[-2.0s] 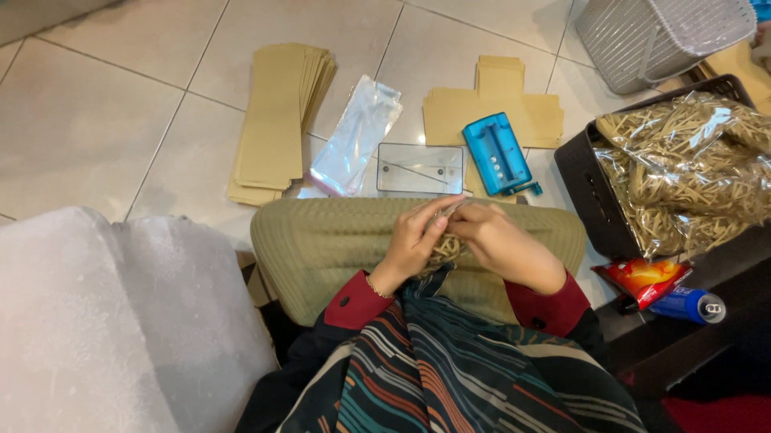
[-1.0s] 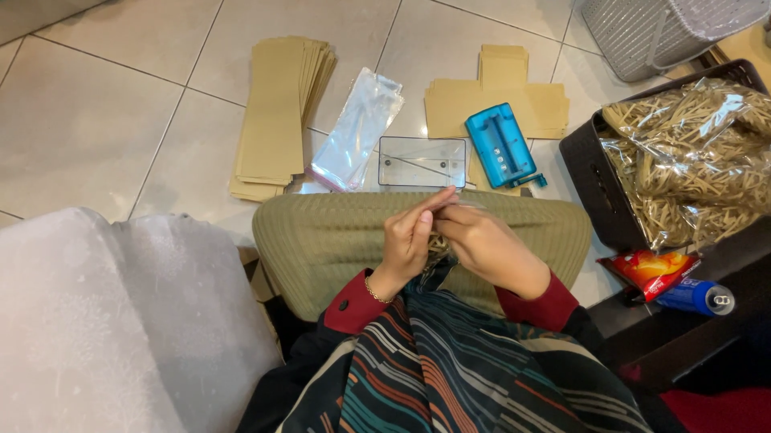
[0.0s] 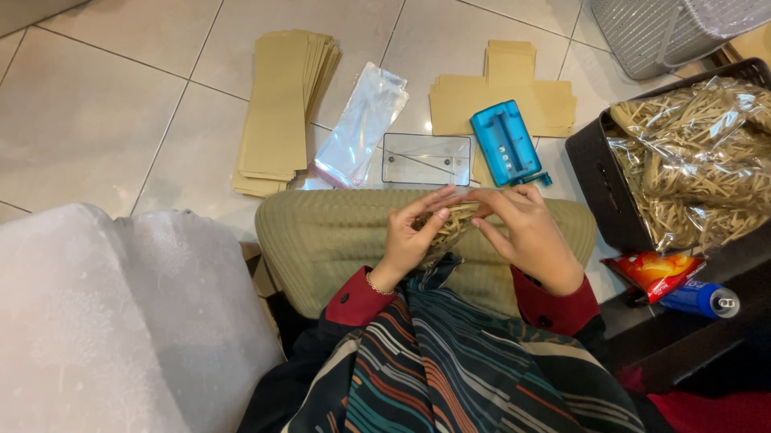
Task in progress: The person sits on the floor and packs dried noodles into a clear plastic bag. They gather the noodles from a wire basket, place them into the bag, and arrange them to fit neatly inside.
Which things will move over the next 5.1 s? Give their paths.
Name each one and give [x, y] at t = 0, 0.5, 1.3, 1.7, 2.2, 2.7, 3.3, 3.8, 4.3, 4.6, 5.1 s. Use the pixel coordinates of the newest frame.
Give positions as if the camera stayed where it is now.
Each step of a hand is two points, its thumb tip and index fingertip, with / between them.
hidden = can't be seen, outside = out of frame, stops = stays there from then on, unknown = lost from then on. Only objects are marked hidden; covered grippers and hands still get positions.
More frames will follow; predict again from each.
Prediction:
clear plastic bag of dried noodles: [451, 229] [445, 231] [458, 236] [460, 232] [443, 206] [421, 201] [423, 189] [426, 188] [465, 163] [452, 201] [445, 214]
left hand: [450, 208]/[455, 183] [448, 203]/[456, 186] [454, 216]/[460, 200] [452, 215]/[461, 200] [417, 169]/[427, 153] [392, 168]/[397, 156] [396, 155]/[399, 147] [394, 158]/[399, 148] [441, 122]/[452, 103] [447, 160]/[463, 139] [443, 176]/[456, 156]
right hand: [474, 219]/[466, 197] [457, 214]/[456, 213] [454, 200]/[456, 197] [461, 196]/[460, 198] [604, 114]/[604, 115] outside [744, 46]/[733, 8] [746, 18]/outside [546, 141]/[546, 141] [452, 192]/[455, 174] [448, 207]/[450, 191]

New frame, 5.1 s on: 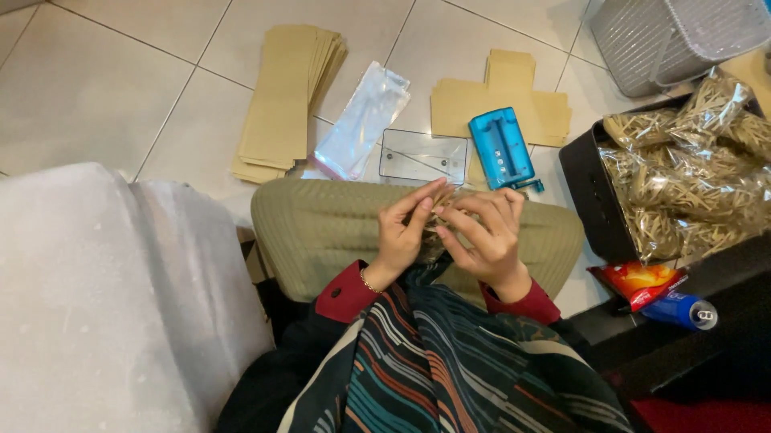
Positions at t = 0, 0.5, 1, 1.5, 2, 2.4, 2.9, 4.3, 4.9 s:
clear plastic bag of dried noodles: [432, 233] [432, 237] [434, 238] [439, 238] [429, 241] [427, 240] [427, 239] [430, 238] [407, 214]
left hand: [432, 197]/[445, 178] [420, 208]/[436, 191] [418, 205]/[437, 193] [438, 213]/[436, 196] [418, 207]/[422, 213] [406, 208]/[401, 220] [397, 205]/[396, 215] [403, 195]/[417, 173] [390, 183]/[383, 169]
right hand: [435, 226]/[438, 211] [426, 233]/[438, 219] [448, 217]/[456, 219] [458, 213]/[478, 183] [467, 212]/[471, 215] [463, 213]/[461, 217] [466, 218]/[460, 218] [461, 201]/[468, 204] [411, 253]/[420, 206]

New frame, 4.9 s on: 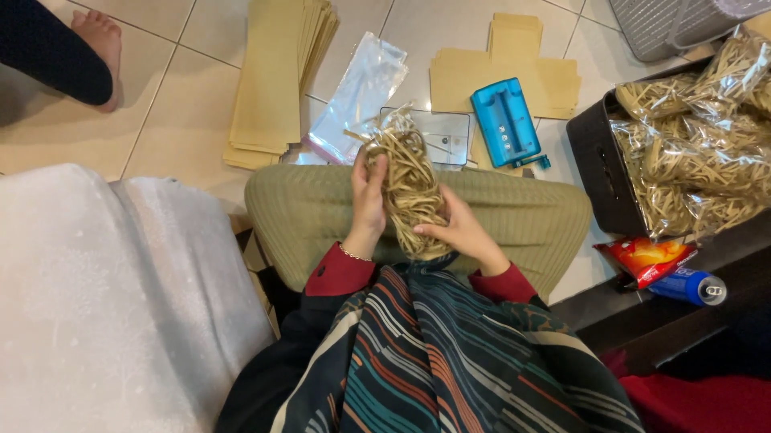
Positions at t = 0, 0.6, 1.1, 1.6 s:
clear plastic bag of dried noodles: [406, 186] [417, 183] [765, 128] [733, 86]
left hand: [388, 154]/[380, 138] [361, 146]/[367, 138] [342, 145]/[345, 131] [362, 169]/[360, 160]
right hand: [411, 228]/[420, 178] [449, 233]/[451, 199] [753, 166]/outside [495, 140]/[535, 106]

